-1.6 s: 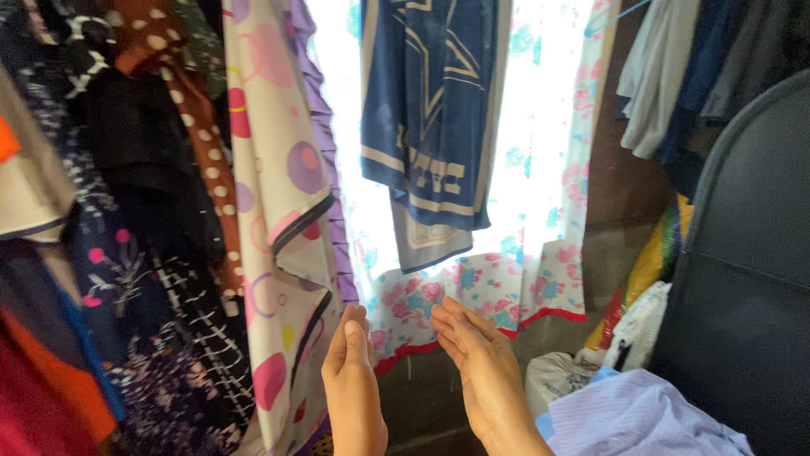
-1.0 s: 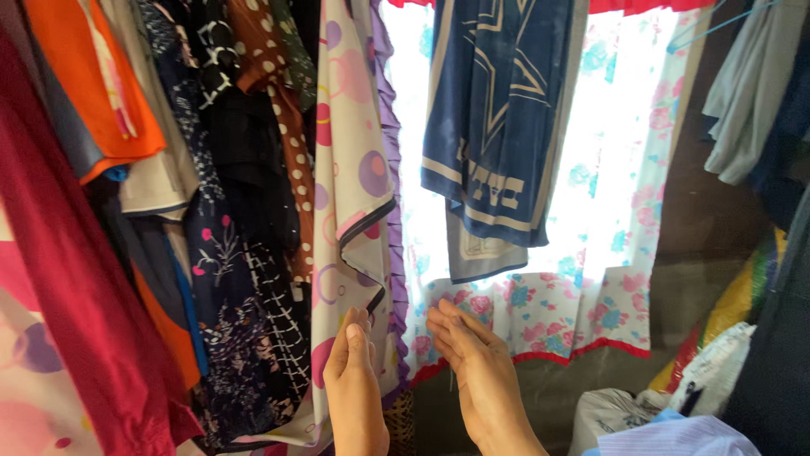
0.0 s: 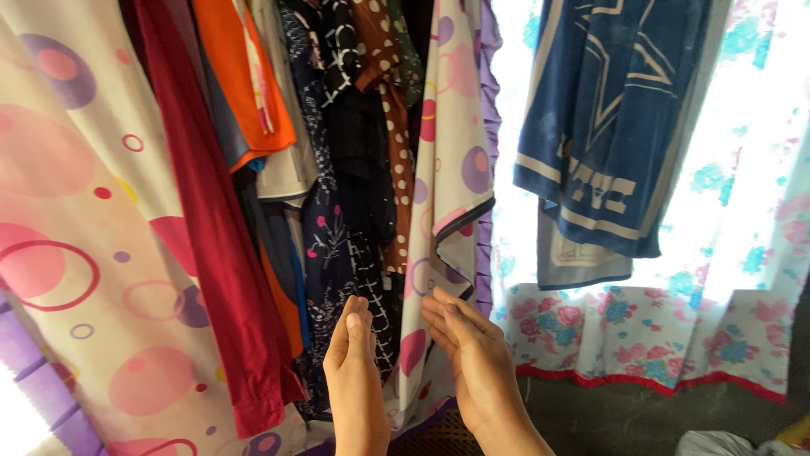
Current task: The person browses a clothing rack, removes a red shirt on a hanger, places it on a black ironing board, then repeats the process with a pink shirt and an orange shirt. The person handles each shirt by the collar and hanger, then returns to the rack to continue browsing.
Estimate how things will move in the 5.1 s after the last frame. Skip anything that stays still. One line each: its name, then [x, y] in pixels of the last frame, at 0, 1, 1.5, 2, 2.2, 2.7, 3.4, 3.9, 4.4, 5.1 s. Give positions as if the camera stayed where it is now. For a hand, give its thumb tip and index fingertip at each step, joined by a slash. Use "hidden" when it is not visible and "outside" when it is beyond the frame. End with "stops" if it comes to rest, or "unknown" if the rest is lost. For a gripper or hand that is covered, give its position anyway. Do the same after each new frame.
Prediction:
red button-up shirt on a blue hanger: [221, 228] [221, 228] [221, 228] [221, 228] [221, 228] [221, 228] [221, 228] [221, 228] [126, 85] [126, 75]
left hand: [351, 315]/[355, 300] [252, 250]/[262, 236] [207, 188]/[222, 178] [178, 130]/[196, 120] [177, 117]/[191, 109] [166, 44]/[159, 27] outside [139, 17]/outside [110, 14]/[115, 4] outside
right hand: [453, 303]/[435, 293] [331, 236]/[317, 226] [269, 178]/[259, 170] [235, 132]/[226, 123] [230, 115]/[222, 107] [202, 58]/[191, 44] outside outside outside outside

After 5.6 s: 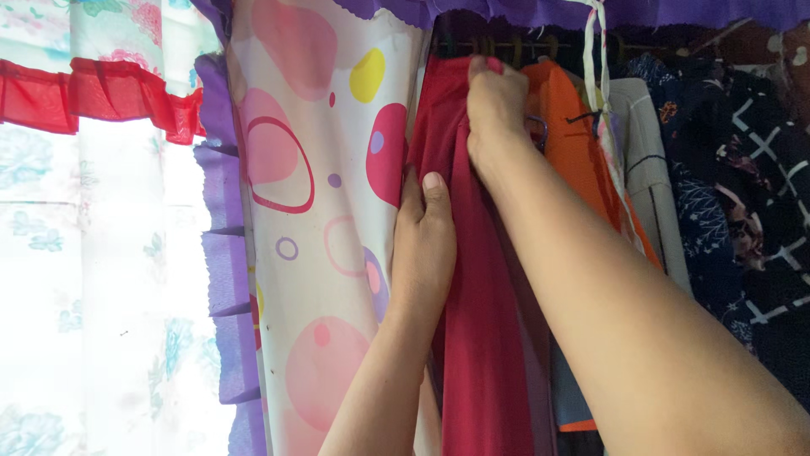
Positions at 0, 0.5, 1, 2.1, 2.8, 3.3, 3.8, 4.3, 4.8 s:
red button-up shirt on a blue hanger: [478, 285] [517, 299] [603, 387] [674, 442] outside outside outside hidden hidden
left hand: [430, 171]/[410, 161] [446, 192]/[421, 168] [454, 242]/[430, 188] [486, 228]/[480, 209] [523, 241]/[515, 201] [558, 273]/[552, 249] [653, 368]/[655, 334] outside unknown
right hand: [475, 54]/[466, 68] [560, 114]/[548, 99] [696, 239]/[660, 214] [796, 356]/[782, 297] [678, 281]/[696, 292] [793, 347]/outside outside unknown

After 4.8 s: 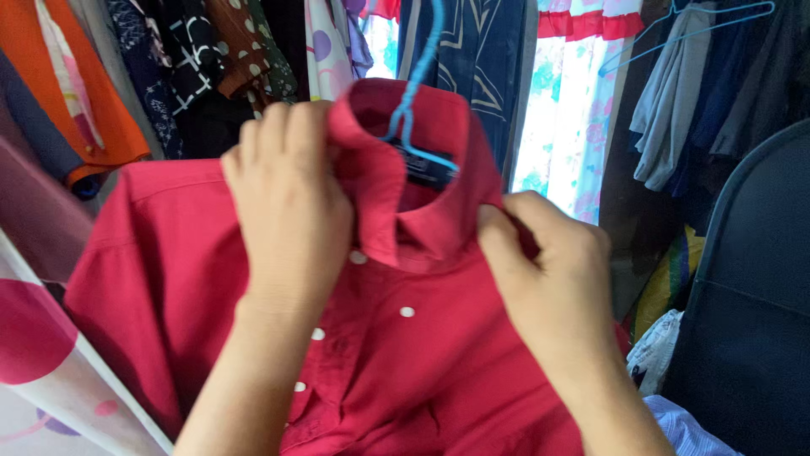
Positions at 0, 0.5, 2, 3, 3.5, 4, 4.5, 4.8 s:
red button-up shirt on a blue hanger: [380, 348] [510, 352] [725, 394] outside outside outside [730, 440] [640, 402]
left hand: [312, 160]/[326, 116] [480, 182]/[506, 137] [717, 278]/[744, 245] outside outside [779, 344]/[781, 318] [679, 305]/[682, 273] [619, 285]/[628, 258]
right hand: [486, 209]/[493, 212] [661, 255]/[654, 264] outside outside outside outside outside outside

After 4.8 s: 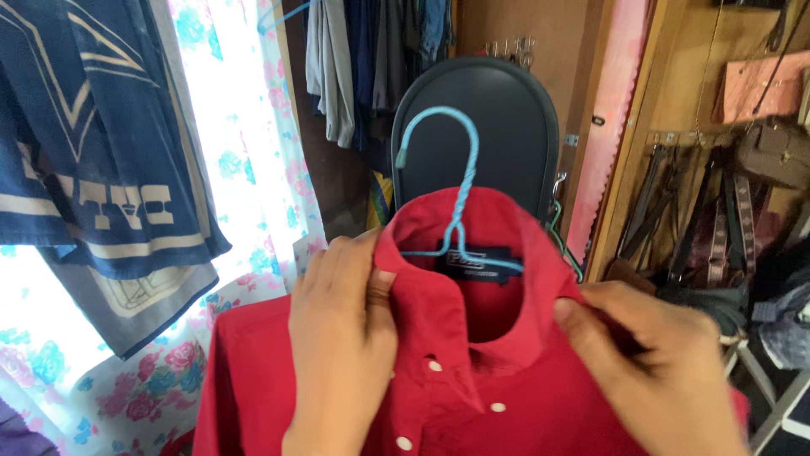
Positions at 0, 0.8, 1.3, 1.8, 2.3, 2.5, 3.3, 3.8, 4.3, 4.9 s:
red button-up shirt on a blue hanger: [449, 399] [421, 346] [437, 328] [455, 316] [472, 299] [475, 296] [473, 300] [475, 309] [467, 329] [455, 343]
left hand: [382, 275]/[380, 239] [386, 299]/[385, 279] [411, 299]/[412, 281] [434, 292]/[436, 274] [458, 276]/[463, 267] [461, 275]/[466, 267] [460, 283]/[466, 273] [462, 291]/[468, 282] [456, 311]/[460, 303] [455, 329]/[450, 322]
right hand: [568, 318]/[573, 306] [474, 327]/[479, 324] [482, 332]/[485, 326] [496, 326]/[499, 322] [511, 308]/[514, 309] [511, 301]/[514, 303] [509, 297]/[512, 300] [509, 302]/[513, 305] [503, 329]/[506, 331] [499, 351]/[501, 351]

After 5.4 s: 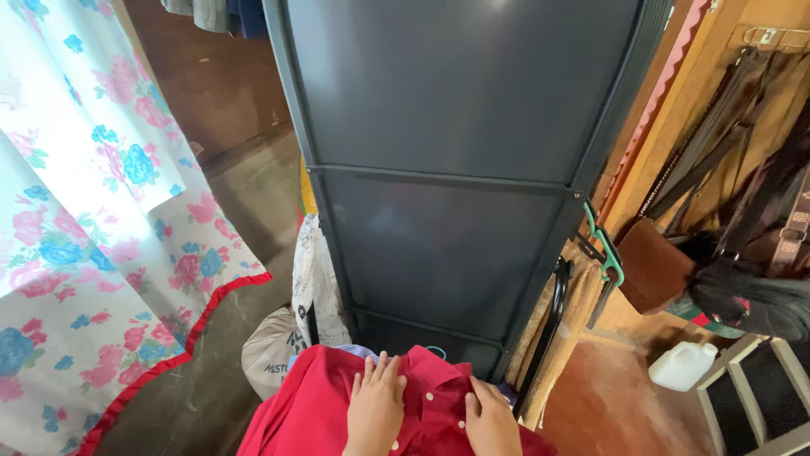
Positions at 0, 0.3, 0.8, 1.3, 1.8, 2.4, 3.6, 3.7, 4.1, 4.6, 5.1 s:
left hand: [401, 378]/[393, 358] [387, 373]/[378, 355] [328, 393]/[335, 367] [234, 426]/[252, 380] outside/[234, 413] outside/[83, 446] unknown
right hand: [468, 391]/[473, 374] [457, 385]/[462, 367] [441, 391]/[437, 369] [423, 420]/[431, 375] outside/[380, 411] outside/[249, 427] unknown

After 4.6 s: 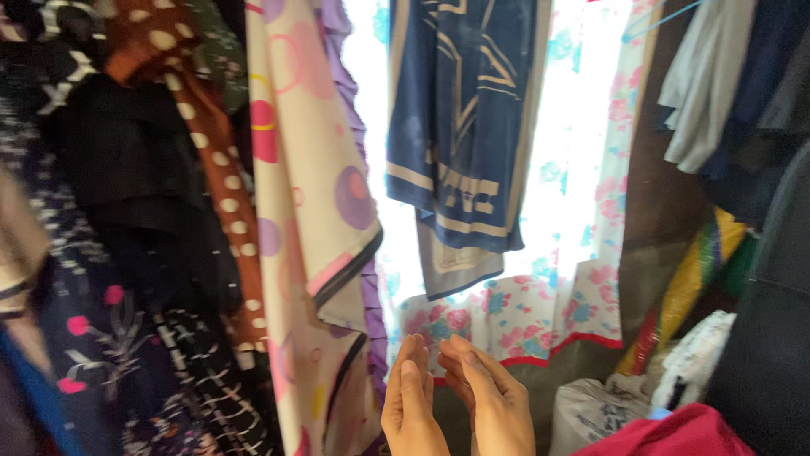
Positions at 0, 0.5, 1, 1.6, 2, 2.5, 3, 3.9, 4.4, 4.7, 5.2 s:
left hand: [406, 368]/[411, 341] [316, 379]/[324, 352] [234, 394]/[248, 360] [76, 411]/[96, 366] outside outside outside outside outside outside outside
right hand: [471, 355]/[456, 339] [378, 353]/[365, 342] [300, 358]/[291, 349] [151, 357]/[130, 343] [17, 306]/[1, 298] outside outside outside outside outside outside

